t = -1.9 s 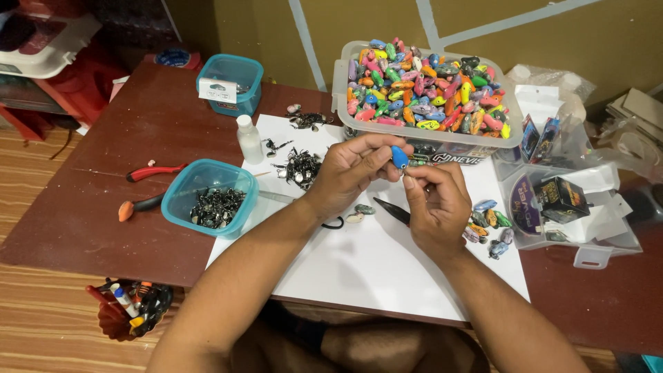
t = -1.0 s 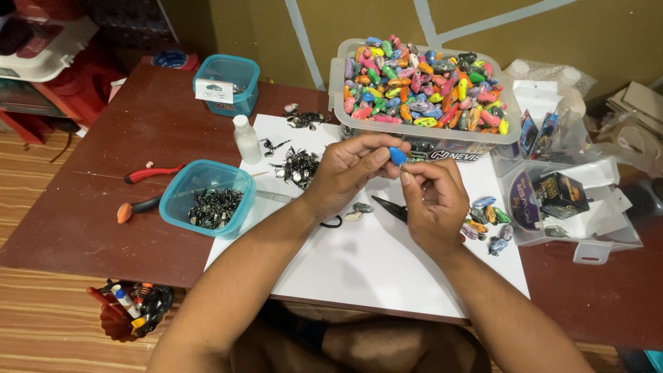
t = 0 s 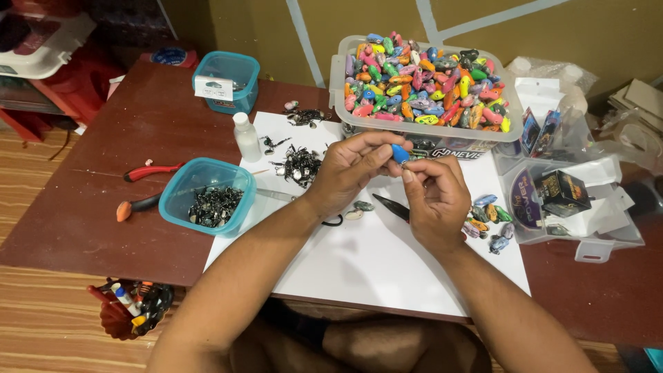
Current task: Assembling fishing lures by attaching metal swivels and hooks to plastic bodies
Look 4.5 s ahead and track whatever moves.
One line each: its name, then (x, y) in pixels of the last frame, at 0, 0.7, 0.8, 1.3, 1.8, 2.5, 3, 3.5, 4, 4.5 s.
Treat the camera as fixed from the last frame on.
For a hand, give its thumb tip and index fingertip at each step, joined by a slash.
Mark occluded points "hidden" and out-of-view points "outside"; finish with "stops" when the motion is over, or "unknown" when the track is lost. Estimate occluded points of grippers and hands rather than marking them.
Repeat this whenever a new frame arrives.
blue plastic fishing lure: (399, 154) (400, 158) (400, 159) (389, 148) (397, 158) (374, 136) (398, 163) (392, 171) (392, 172) (398, 170)
left hand: (384, 146)/(400, 135) (387, 150)/(403, 140) (387, 152)/(403, 141) (379, 140)/(391, 129) (408, 174)/(399, 146) (387, 141)/(370, 125) (409, 169)/(403, 152) (402, 173)/(405, 167) (404, 177)/(404, 162) (405, 175)/(408, 165)
right hand: (405, 169)/(408, 161) (407, 171)/(407, 164) (404, 172)/(404, 165) (392, 175)/(395, 165) (389, 181)/(391, 173) (384, 178)/(385, 170) (412, 163)/(411, 151) (450, 148)/(447, 145) (413, 174)/(406, 155) (414, 176)/(409, 161)

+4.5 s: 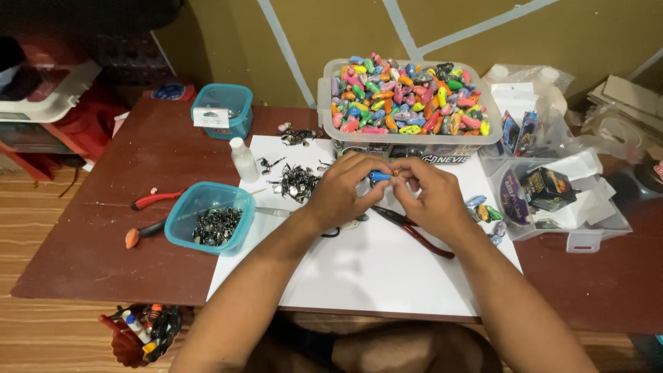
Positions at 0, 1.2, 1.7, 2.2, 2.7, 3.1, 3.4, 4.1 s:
blue plastic fishing lure: (379, 177) (371, 180) (371, 183) (366, 183) (365, 180) (377, 179) (378, 177) (392, 165)
left hand: (386, 181)/(387, 172) (378, 188)/(380, 178) (382, 188)/(386, 181) (378, 185)/(377, 183) (376, 182)/(378, 177) (382, 181)/(385, 174) (381, 181)/(383, 173) (370, 168)/(365, 142)
right hand: (396, 182)/(389, 167) (398, 180)/(395, 183) (393, 184)/(391, 183) (395, 185)/(394, 184) (397, 184)/(395, 179) (386, 185)/(386, 166) (388, 179)/(392, 163) (397, 169)/(399, 154)

